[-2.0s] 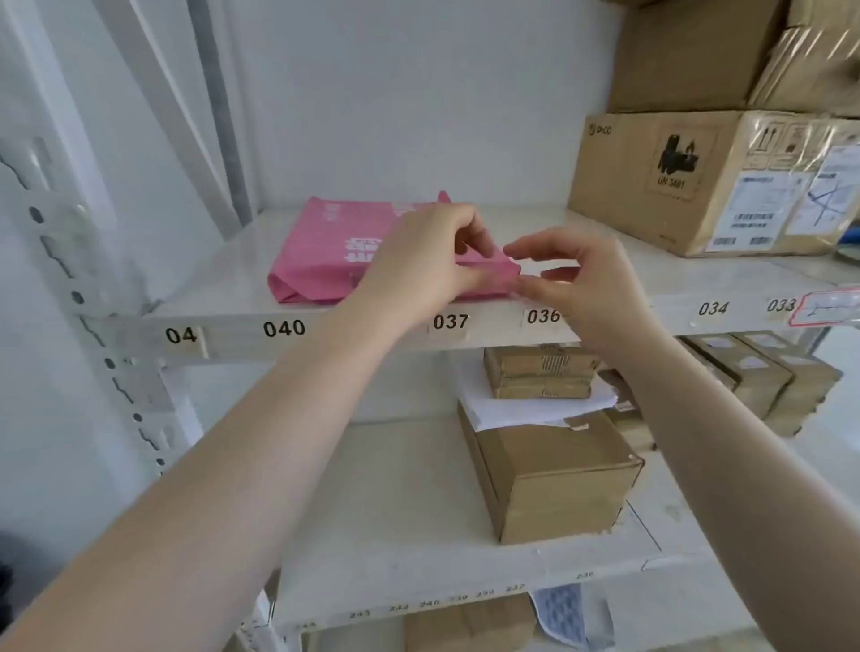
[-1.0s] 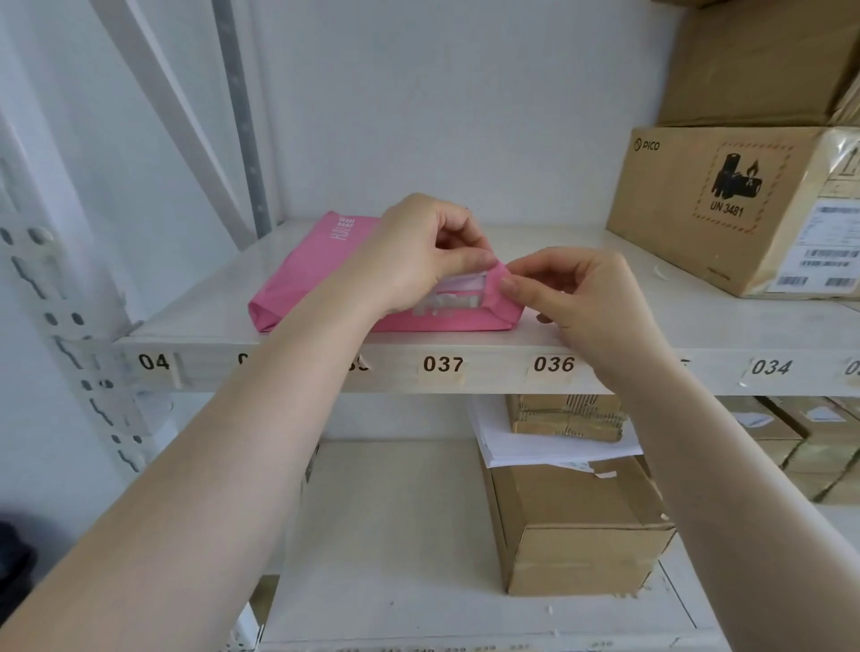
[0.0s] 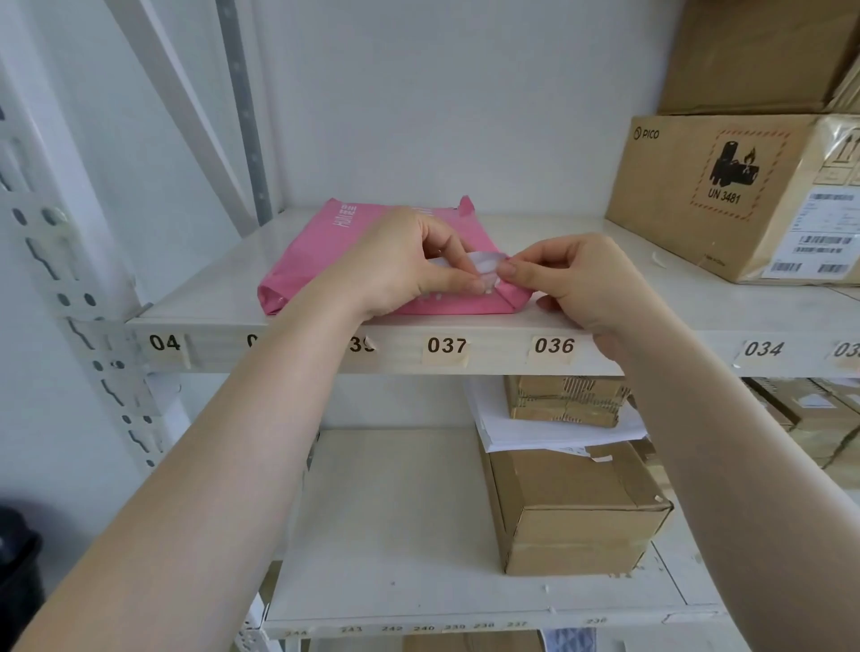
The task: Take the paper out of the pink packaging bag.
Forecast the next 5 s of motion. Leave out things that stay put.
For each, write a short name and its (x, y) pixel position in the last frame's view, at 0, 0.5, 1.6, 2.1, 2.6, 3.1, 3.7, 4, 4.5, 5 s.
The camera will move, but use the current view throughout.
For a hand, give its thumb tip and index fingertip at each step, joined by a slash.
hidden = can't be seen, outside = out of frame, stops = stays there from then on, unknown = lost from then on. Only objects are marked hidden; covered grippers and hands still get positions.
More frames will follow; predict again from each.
left hand: (498, 290)/(484, 281) (486, 306)/(479, 297) (419, 267)/(397, 273) (424, 278)/(397, 280) (418, 275)/(380, 262) (379, 302)/(342, 248) (380, 305)/(389, 252) (393, 289)/(401, 279) (394, 290)/(387, 282) (392, 269)/(377, 270)
right hand: (493, 264)/(502, 273) (498, 308)/(509, 284) (429, 295)/(448, 275) (426, 321)/(432, 312) (403, 281)/(417, 250) (394, 253)/(406, 251) (400, 324)/(400, 269) (399, 321)/(400, 263) (402, 325)/(402, 263) (402, 310)/(404, 258)

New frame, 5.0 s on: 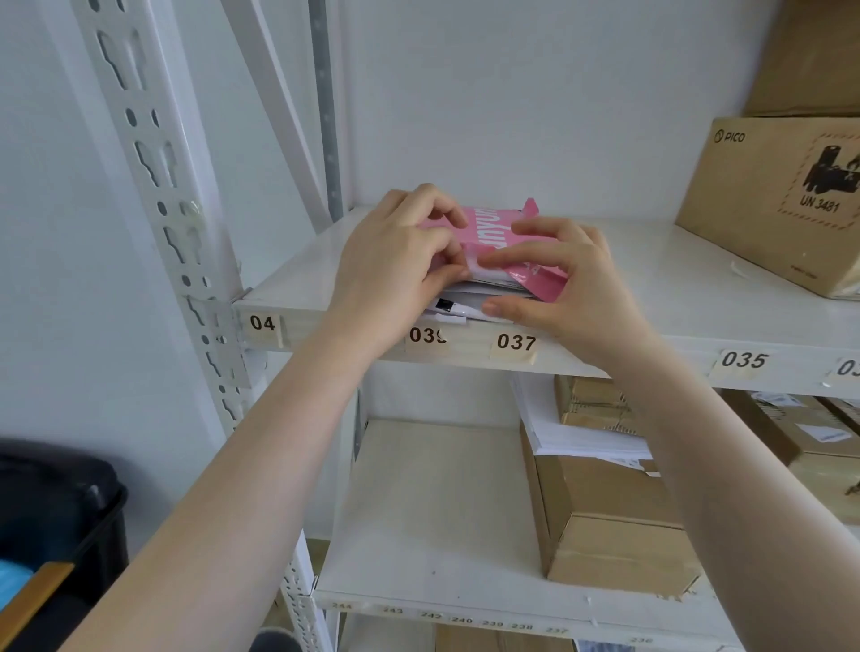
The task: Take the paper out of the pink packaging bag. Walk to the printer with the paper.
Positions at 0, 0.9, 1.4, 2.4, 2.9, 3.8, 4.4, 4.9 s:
stack of white paper: (477, 281) (512, 366) (505, 363) (459, 424) (462, 511) outside hidden hidden
left hand: (469, 266)/(454, 266) (434, 363)/(383, 348) (382, 320)/(384, 321) (368, 336)/(387, 349) (393, 460)/(408, 441) outside unknown
right hand: (478, 305)/(482, 256) (551, 372)/(546, 364) (574, 346)/(565, 342) (567, 367)/(540, 380) (573, 469)/(548, 465) outside unknown

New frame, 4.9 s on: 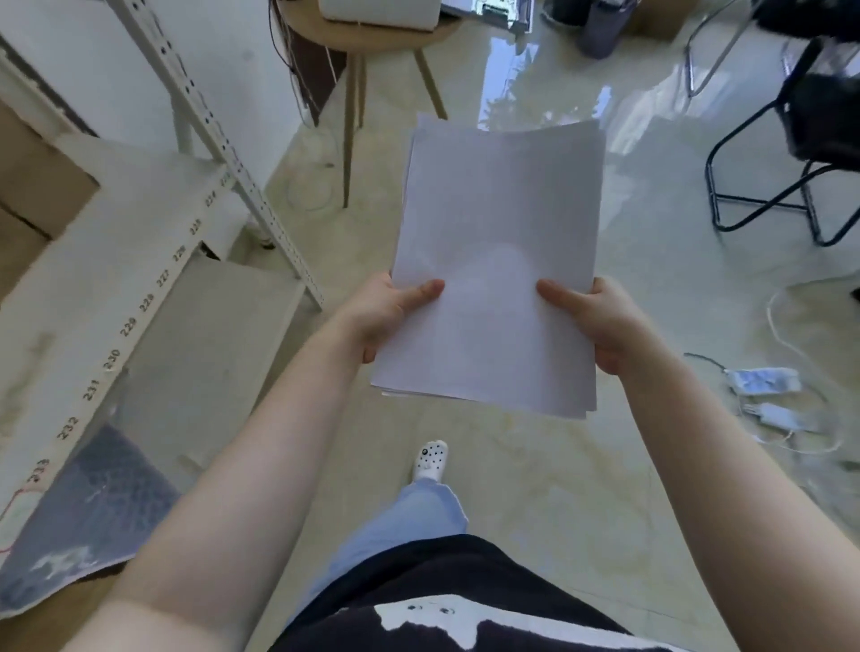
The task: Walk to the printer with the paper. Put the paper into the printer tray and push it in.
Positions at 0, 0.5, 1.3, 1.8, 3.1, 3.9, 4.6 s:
stack of white paper: (494, 265) (639, 100) outside outside outside outside outside
left hand: (440, 285)/(443, 282) (594, 108)/(596, 110) outside outside outside outside outside
right hand: (538, 285)/(534, 288) (667, 126)/(668, 123) outside outside outside outside outside

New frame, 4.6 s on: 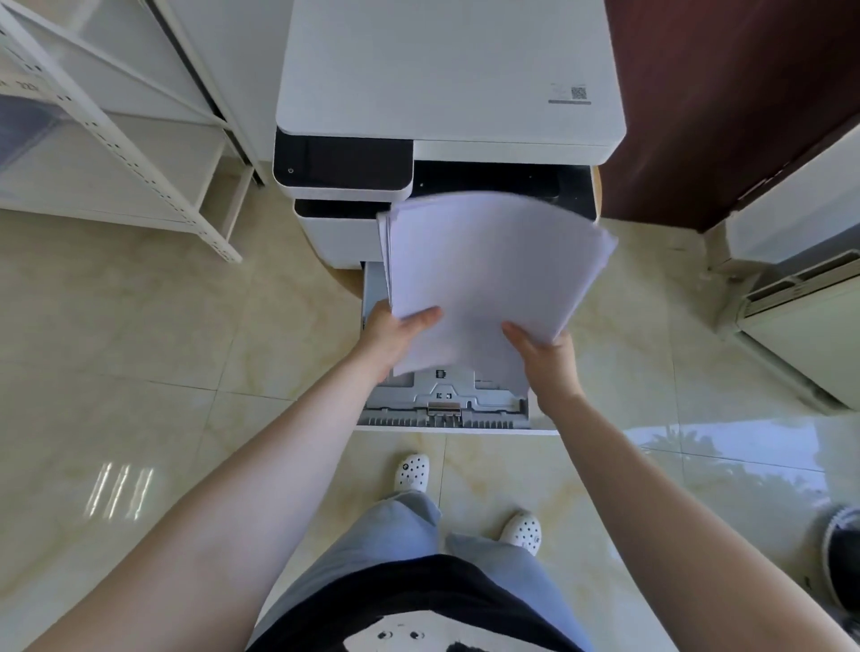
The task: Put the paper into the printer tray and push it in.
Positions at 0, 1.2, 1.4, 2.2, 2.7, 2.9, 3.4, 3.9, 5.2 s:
stack of white paper: (484, 280) (450, 338) stops
left hand: (443, 314)/(438, 297) (405, 324)/(389, 324) (401, 327)/(371, 300) (389, 332)/(369, 295) (391, 388)/(364, 375) (407, 390)/(359, 371) (424, 399)/(345, 342) (434, 401)/(354, 340) (389, 316)/(379, 289)
right hand: (502, 329)/(506, 326) (486, 343)/(489, 342) (489, 334)/(509, 319) (487, 361)/(511, 317) (488, 393)/(517, 344) (486, 394)/(518, 346) (473, 404)/(533, 346) (461, 405)/(530, 339) (490, 326)/(509, 293)

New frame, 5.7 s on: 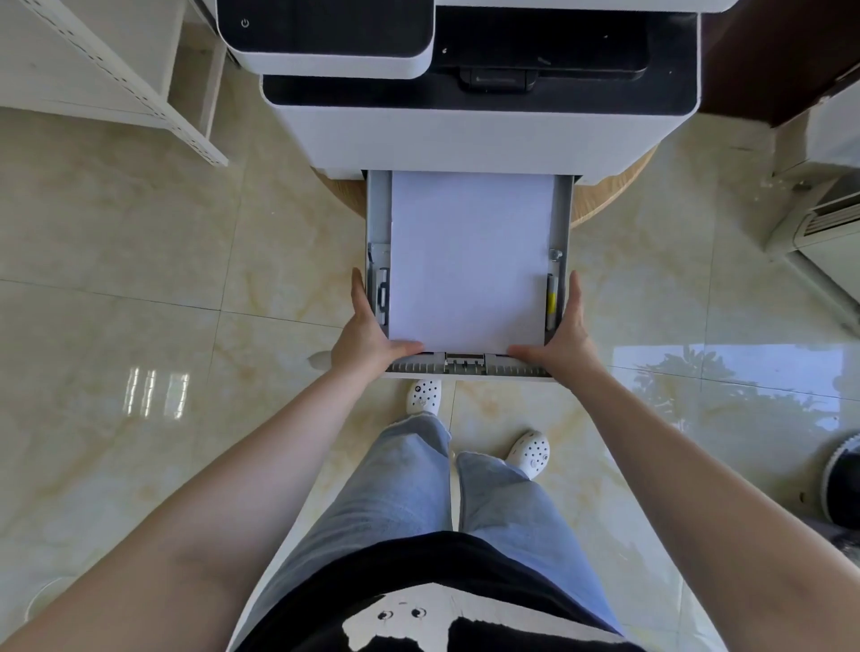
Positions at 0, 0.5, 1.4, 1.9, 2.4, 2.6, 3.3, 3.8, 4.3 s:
stack of white paper: (470, 262) (470, 262) (470, 262) (470, 262) (470, 262) (470, 262) (470, 262) (469, 239) (471, 210)
gray printer paper tray: (466, 276) (466, 276) (466, 276) (466, 276) (466, 276) (466, 276) (465, 277) (467, 260) (469, 232)
left hand: (422, 347)/(351, 273) (442, 350)/(357, 265) (379, 301)/(371, 290) (397, 304)/(376, 292) (389, 304)/(372, 292) (392, 304)/(372, 291) (430, 380)/(428, 370) (432, 343)/(429, 340) (431, 290)/(434, 295)
right hand: (507, 352)/(574, 273) (494, 348)/(578, 276) (553, 310)/(553, 301) (543, 311)/(546, 306) (546, 309)/(546, 308) (547, 308)/(548, 306) (487, 379)/(493, 374) (493, 345)/(493, 344) (496, 291)/(491, 295)

